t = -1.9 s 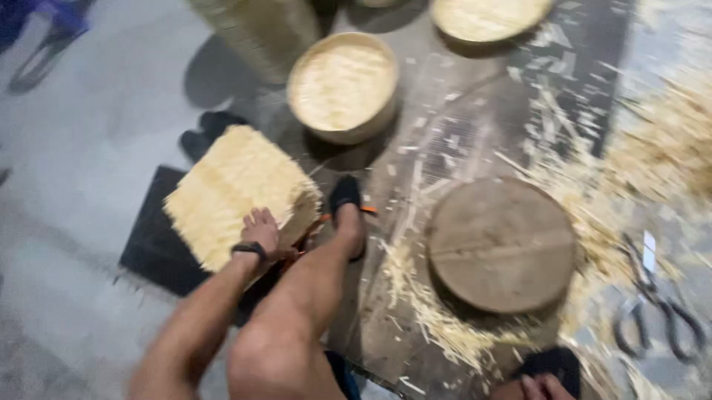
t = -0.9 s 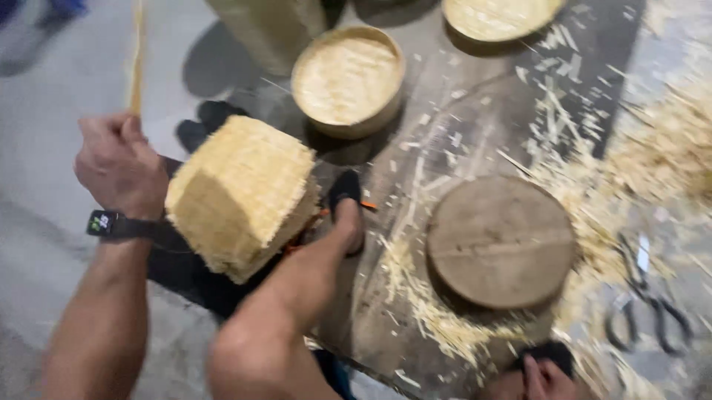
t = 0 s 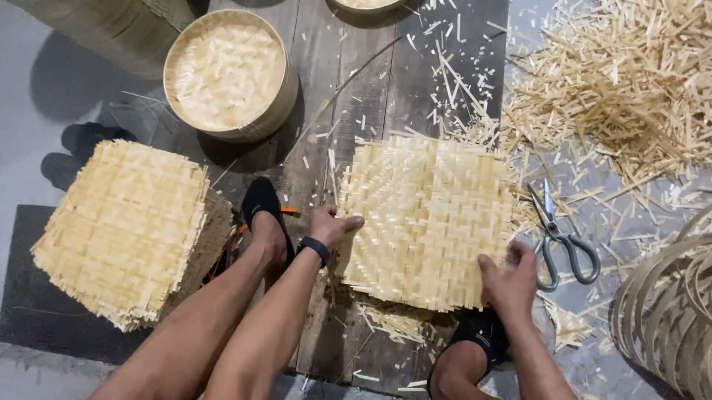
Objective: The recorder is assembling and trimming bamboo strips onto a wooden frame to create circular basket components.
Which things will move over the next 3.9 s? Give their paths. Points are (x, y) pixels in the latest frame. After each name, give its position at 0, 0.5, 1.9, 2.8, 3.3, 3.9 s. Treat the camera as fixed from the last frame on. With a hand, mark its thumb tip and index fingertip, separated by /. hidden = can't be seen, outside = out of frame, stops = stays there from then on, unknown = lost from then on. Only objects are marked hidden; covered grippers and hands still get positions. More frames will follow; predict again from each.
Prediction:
woven bamboo mat: (428, 222) (464, 224) (423, 222) (439, 218) stops
thin bamboo hoop: hidden hidden outside (520, 257) (496, 209) (474, 230)
left hand: (361, 220)/(348, 219) (430, 275)/(435, 274) (415, 278)/(420, 221) (407, 173)/(422, 181) (370, 145)/(371, 171) (352, 156)/(365, 178)
right hand: (485, 257)/(516, 246) (416, 255)/(424, 219) outside (610, 151)/(599, 141) (648, 193)/(651, 153) (620, 202)/(621, 159)

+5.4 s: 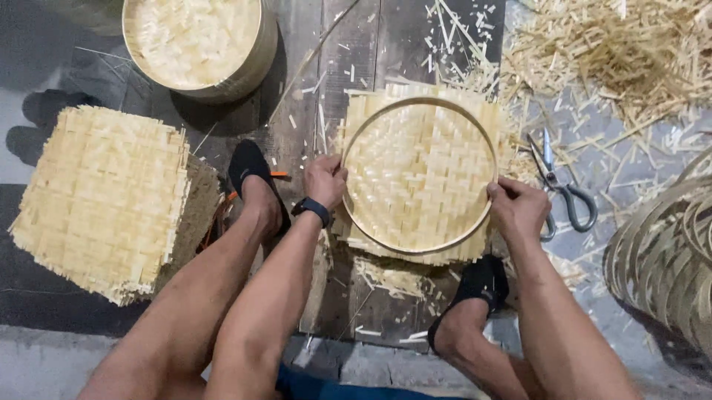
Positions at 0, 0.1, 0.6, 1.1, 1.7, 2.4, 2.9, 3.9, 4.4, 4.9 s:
woven bamboo mat: (421, 176) (421, 176) (421, 176) (421, 176) (434, 167) (423, 178) (417, 168) (411, 184) (430, 121) (414, 140)
thin bamboo hoop: (419, 176) (420, 167) (422, 178) (421, 170) (429, 171) (423, 178) (416, 169) (410, 185) (424, 186) (413, 201)
round wooden mold: hidden hidden hidden hidden hidden hidden hidden hidden (424, 183) (413, 199)
left hand: (345, 166)/(342, 160) (343, 163)/(340, 157) (350, 169)/(347, 162) (350, 163)/(348, 155) (430, 98)/(431, 86) (419, 98)/(410, 110) (376, 95)/(365, 114) (333, 166)/(345, 167) (344, 149)/(358, 159) (457, 185)/(401, 159)
right hand: (495, 181)/(502, 173) (495, 181)/(501, 177) (494, 189)/(500, 188) (492, 186)/(495, 185) (375, 238)/(388, 195) (468, 87)/(466, 96) (486, 126)/(481, 141) (490, 176)/(474, 176) unknown

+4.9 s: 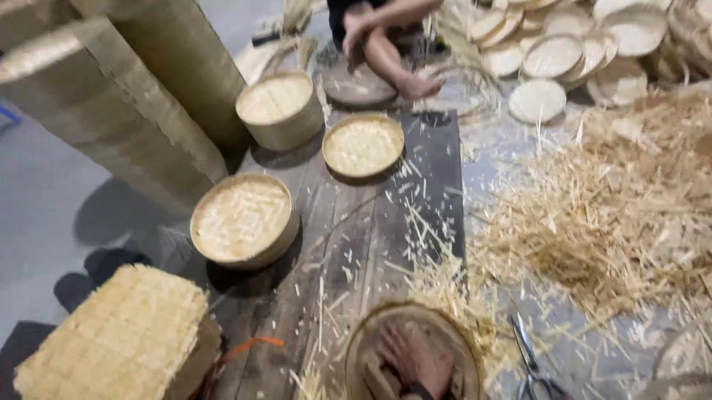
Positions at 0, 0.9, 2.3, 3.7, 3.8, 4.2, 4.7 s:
woven bamboo mat: (412, 307) (426, 291) (420, 302) (400, 299) (395, 299) (396, 300) (404, 298)
large metal scissors: (531, 372) (512, 383) (485, 348) (466, 341) (479, 352) (475, 348) (488, 357)
left hand: (454, 354)/(401, 324) (453, 377)/(436, 324) (460, 379)/(420, 340) (454, 383)/(411, 329) (447, 391)/(412, 329) outside/(427, 335) outside/(426, 348)
right hand: (535, 399)/(537, 383) outside (493, 366)/(513, 352) (480, 363)/(498, 356) (489, 370)/(507, 371) (491, 368)/(502, 355) (504, 377)/(517, 369)

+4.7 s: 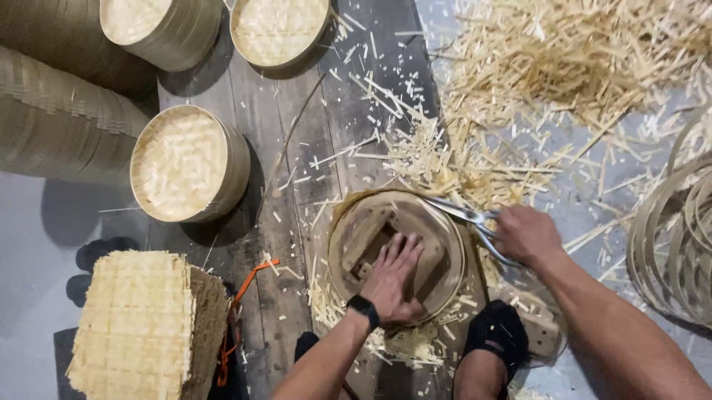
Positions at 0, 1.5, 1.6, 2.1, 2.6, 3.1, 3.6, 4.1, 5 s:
woven bamboo mat: (373, 194) hidden hidden hidden hidden hidden hidden hidden (375, 222)
thin bamboo hoop: (396, 257) (400, 254) (403, 261) (404, 261) (405, 263) (403, 267) (400, 268) (404, 246) (376, 225)
round wooden mold: (396, 256) (400, 253) (403, 260) (403, 260) (403, 267) (401, 269) (398, 271) (405, 247) (418, 260)
large metal scissors: (476, 219) (478, 217) (461, 214) (459, 208) (545, 207) (533, 212) stops
left hand: (423, 292)/(408, 235) (424, 308)/(418, 254) (424, 308)/(421, 257) (398, 311)/(421, 268) (417, 231)/(414, 225) (427, 201)/(422, 198) (345, 231)/(341, 232) (366, 302)/(361, 302) (337, 278)/(330, 245)
right hand: (494, 234)/(507, 222) (486, 237)/(507, 222) (481, 228)/(498, 212) (482, 231)/(495, 208) (539, 232)/(571, 217) (466, 260)/(472, 262) (462, 286)/(464, 284) (464, 280)/(469, 282) (478, 264)/(455, 245)

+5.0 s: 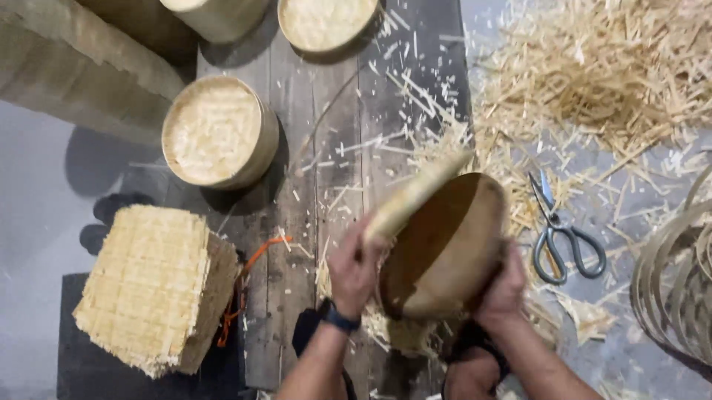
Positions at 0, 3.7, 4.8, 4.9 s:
woven bamboo mat: (417, 198) (203, 119) stops
woven bamboo mat: (145, 287) (149, 244) (403, 227) (406, 226)
thin bamboo hoop: (417, 200) (204, 120) stops
round wooden mold: (443, 247) (382, 209) stops
left hand: (376, 242)/(370, 212) (215, 259)/(180, 247) (383, 294)/(386, 275) (393, 300)/(387, 285)
right hand: (507, 254)/(484, 236) (481, 270)/(485, 266) (477, 241)/(478, 242) (469, 240)/(480, 239)

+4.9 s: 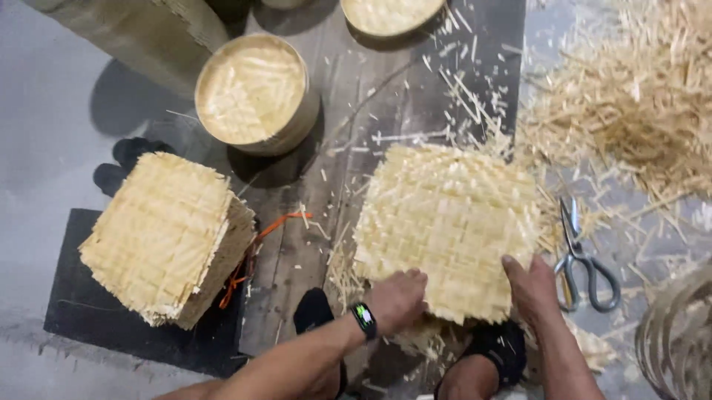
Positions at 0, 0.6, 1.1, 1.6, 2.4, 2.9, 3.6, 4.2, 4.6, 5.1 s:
woven bamboo mat: (447, 231) (448, 228) (485, 236) (454, 219) (454, 230) (454, 226) (460, 226) (457, 226) (458, 225) (450, 234)
left hand: (419, 303)/(415, 286) (372, 221)/(358, 221) (446, 295)/(447, 287) (403, 226)/(395, 193) (463, 285)/(458, 229) (463, 280)/(458, 225) (467, 282)/(462, 227) (464, 280)/(460, 225) (468, 280)/(463, 226) (437, 167)/(470, 158)
right hand: (504, 256)/(512, 256) (502, 251)/(534, 240) (444, 271)/(452, 248) (454, 251)/(455, 221) outside outside outside outside outside outside

